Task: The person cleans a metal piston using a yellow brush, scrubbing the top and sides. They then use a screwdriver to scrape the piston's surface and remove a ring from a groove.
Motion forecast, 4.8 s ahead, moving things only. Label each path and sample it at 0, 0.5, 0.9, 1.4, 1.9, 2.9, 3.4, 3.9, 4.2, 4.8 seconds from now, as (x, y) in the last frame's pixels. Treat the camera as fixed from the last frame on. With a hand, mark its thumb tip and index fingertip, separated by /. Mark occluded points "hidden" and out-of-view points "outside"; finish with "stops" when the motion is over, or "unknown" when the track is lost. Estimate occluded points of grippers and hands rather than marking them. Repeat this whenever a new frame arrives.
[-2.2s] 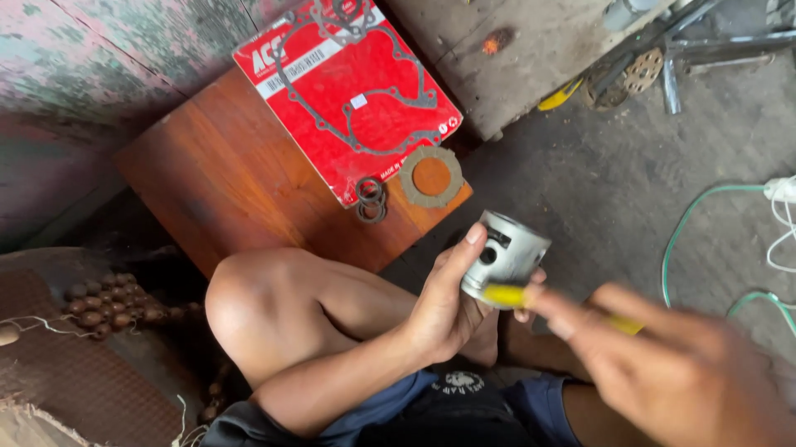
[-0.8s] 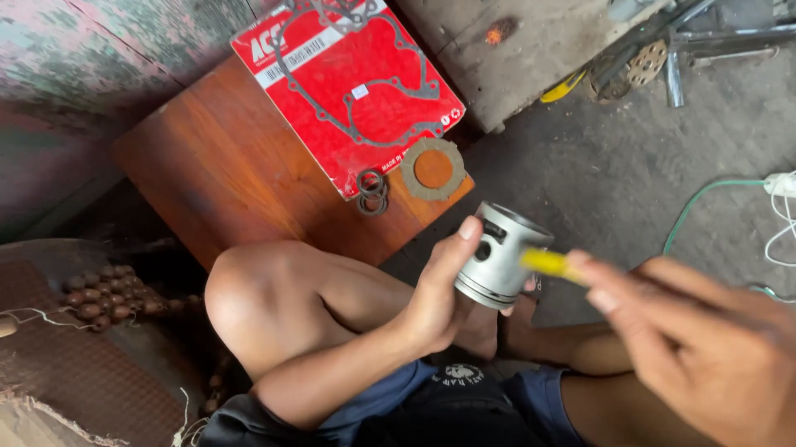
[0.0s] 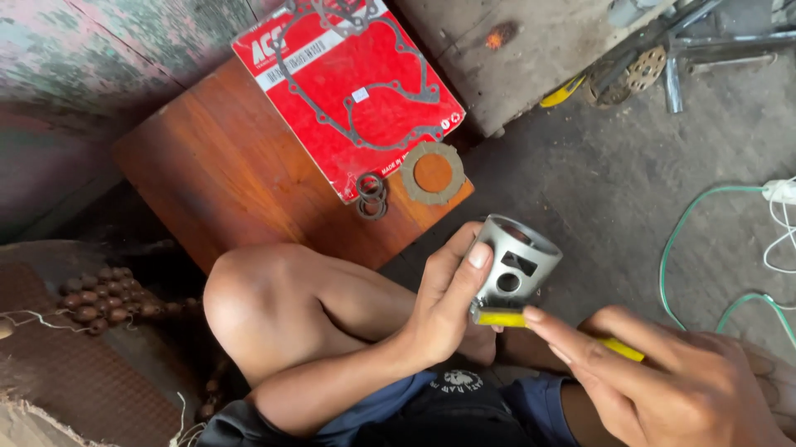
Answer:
silver metal piston: (515, 264) (514, 255) (517, 255) (512, 246) (514, 237) (512, 256) stops
yellow-handled wire brush: (560, 332) (558, 328) (583, 308) (578, 307) (571, 300) (601, 264) (585, 316) (562, 321) (587, 270) (553, 328)
left hand: (487, 248)/(511, 253) (478, 251)/(499, 239) (488, 250)/(501, 243) (498, 251)/(508, 242) (471, 233)/(497, 229) (488, 241)/(520, 215) (486, 248)/(512, 218) (482, 239)/(503, 212) stops
right hand: (586, 314)/(554, 295) (595, 321)/(546, 300) (603, 299)/(565, 278) (600, 301)/(564, 276) (587, 295)/(551, 268) (615, 284)/(582, 255) (600, 311)/(564, 279) (582, 316)/(545, 289) (597, 291)/(558, 270) (574, 332)/(550, 293)

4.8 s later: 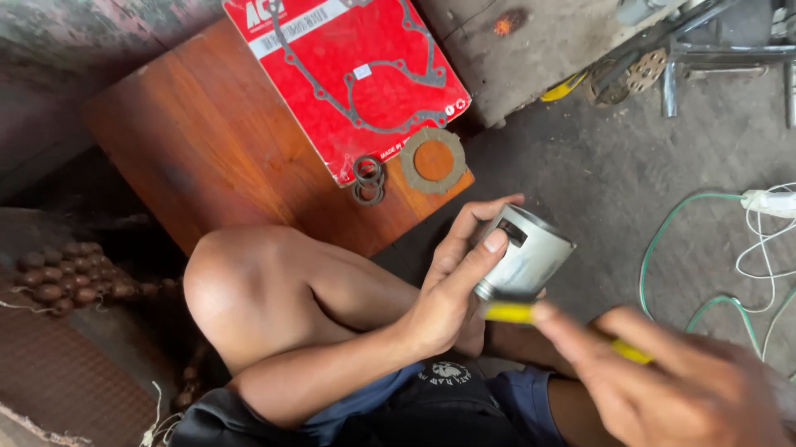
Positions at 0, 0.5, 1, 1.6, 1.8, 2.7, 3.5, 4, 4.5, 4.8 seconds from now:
silver metal piston: (525, 256) (522, 252) (522, 255) (503, 293) (494, 293) (496, 303) (499, 311) stops
yellow-handled wire brush: (570, 329) (598, 311) (647, 302) (598, 310) (595, 302) (589, 331) (637, 318) (625, 325) (619, 328) (634, 310)
left hand: (501, 236)/(521, 203) (509, 243)/(522, 194) (551, 310)/(520, 210) (504, 325)/(536, 244) (454, 244)/(526, 239) (496, 254)/(530, 253) (502, 267)/(535, 263) (504, 276)/(539, 271) (506, 274)/(537, 265) (500, 271)/(533, 260)
right hand: (591, 335)/(569, 293) (618, 305)/(585, 274) (671, 319)/(631, 265) (618, 319)/(584, 285) (592, 316)/(559, 287) (589, 332)/(558, 309) (647, 324)/(609, 294) (633, 333)/(596, 300) (621, 334)/(586, 304) (645, 319)/(615, 284)

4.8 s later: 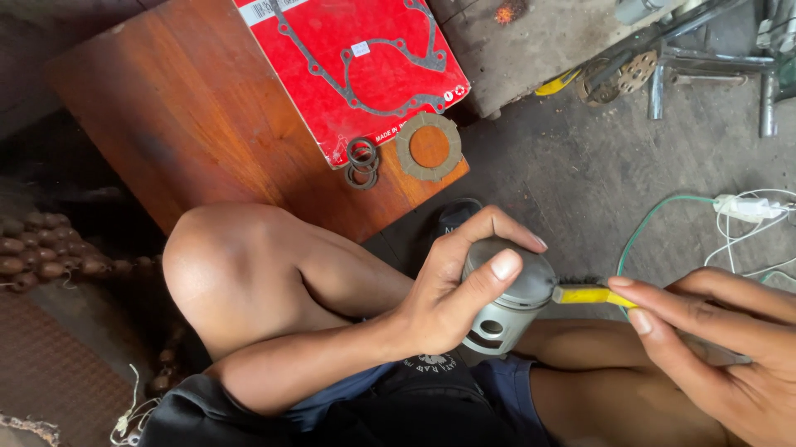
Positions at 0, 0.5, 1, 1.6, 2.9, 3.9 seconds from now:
silver metal piston: (506, 298) (506, 297) (511, 297) (506, 293) (508, 288) (517, 271)
yellow-handled wire brush: (632, 299) (626, 313) (633, 314) (635, 301) (605, 221) (422, 159)
left hand: (509, 254)/(538, 247) (503, 251)/(540, 243) (505, 249)/(538, 247) (493, 240)/(532, 240) (510, 282)/(526, 210) (541, 298)/(549, 205)
right hand: (642, 309)/(615, 273) (632, 322)/(600, 289) (635, 322)/(607, 289) (639, 311)/(613, 274) (612, 242)/(590, 190) (416, 165)/(419, 155)

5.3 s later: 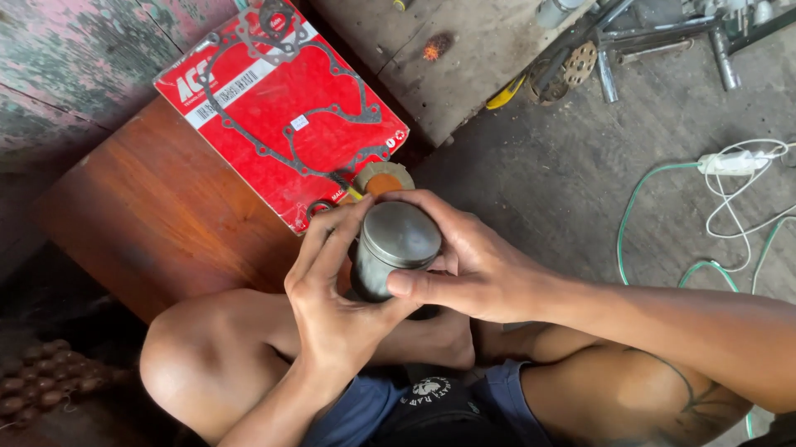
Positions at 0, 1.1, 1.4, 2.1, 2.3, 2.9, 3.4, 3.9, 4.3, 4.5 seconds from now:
silver metal piston: (393, 250) (400, 239) (410, 245) (385, 238) (349, 227) (291, 187) (286, 185) (293, 195) (260, 219) (249, 236)
long screwdriver with dark handle: (402, 4) (402, 4) (402, 4) (402, 4) (402, 4) outside outside outside outside (405, 71)
left hand: (429, 272)/(371, 202) (426, 272)/(369, 214) (428, 288)/(388, 207) (387, 265)/(367, 204) (350, 260)/(330, 199) (289, 216)/(278, 167) (288, 210)/(271, 169) (304, 219)/(264, 176) (289, 244)/(235, 161) (285, 261)/(217, 176)
right hand: (400, 279)/(376, 202) (429, 252)/(415, 168) (441, 262)/(427, 174) (426, 214)/(378, 149) (384, 135)/(378, 114) outside/(413, 14) outside/(419, 4) outside (430, 111)/(434, 100) (432, 181)/(440, 181)

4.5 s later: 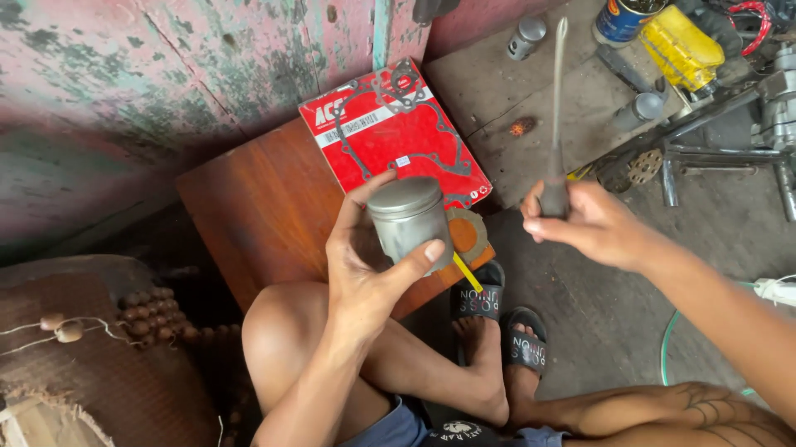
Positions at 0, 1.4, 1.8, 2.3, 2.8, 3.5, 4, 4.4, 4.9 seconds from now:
silver metal piston: (412, 225) (458, 246) (466, 250) (502, 284) (520, 299) (527, 336) (516, 281) (462, 231) (398, 200)
long screwdriver with dark handle: (556, 137) (554, 335) (549, 326) (595, 269) (565, 260) (550, 272) (574, 243) (580, 258) (566, 287)
left hand: (439, 247)/(396, 178) (474, 272)/(435, 201) (476, 275)/(441, 200) (532, 315)/(500, 231) (542, 338)/(518, 245) (510, 305)/(517, 287) (530, 314)/(519, 245) (477, 257)/(447, 204) (407, 221)/(384, 182)
right hand: (531, 224)/(536, 226) (587, 365)/(556, 372) (582, 358)/(550, 368) (571, 342)/(570, 295) (540, 332)/(535, 260) (551, 332)/(523, 284) (559, 303)/(543, 246) (573, 292)/(550, 271) (555, 311)/(543, 291)

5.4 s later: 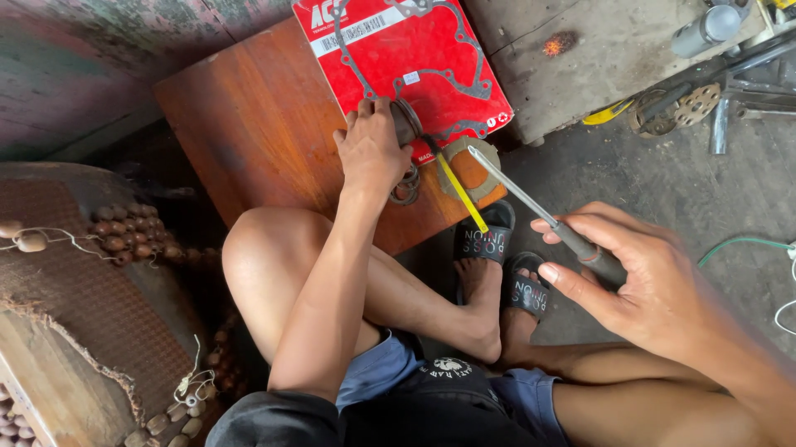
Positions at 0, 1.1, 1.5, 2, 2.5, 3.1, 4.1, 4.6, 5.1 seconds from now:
silver metal piston: (400, 122) (386, 128) (377, 137) (360, 152) (360, 152) hidden (430, 227) (442, 236) (472, 239)
long screwdriver with dark handle: (556, 225) (522, 212) (521, 225) (561, 294) (577, 310) (612, 265) (594, 338) (599, 319) (610, 333)
left hand: (407, 151)/(386, 100) (392, 154)/(376, 105) (373, 159)/(360, 126) (557, 296)/(532, 291) (540, 284)/(523, 263) (357, 164)/(364, 137) (417, 225)/(471, 165) (448, 173)/(502, 197) (496, 259)/(517, 206)
right hand: (547, 271)/(538, 236) (525, 261)/(518, 229) (532, 267)/(515, 244) (578, 323)/(586, 320) (606, 348)/(604, 342) (633, 296)/(613, 280) (597, 355)/(549, 299) (605, 340)/(572, 263) (622, 345)/(574, 285)

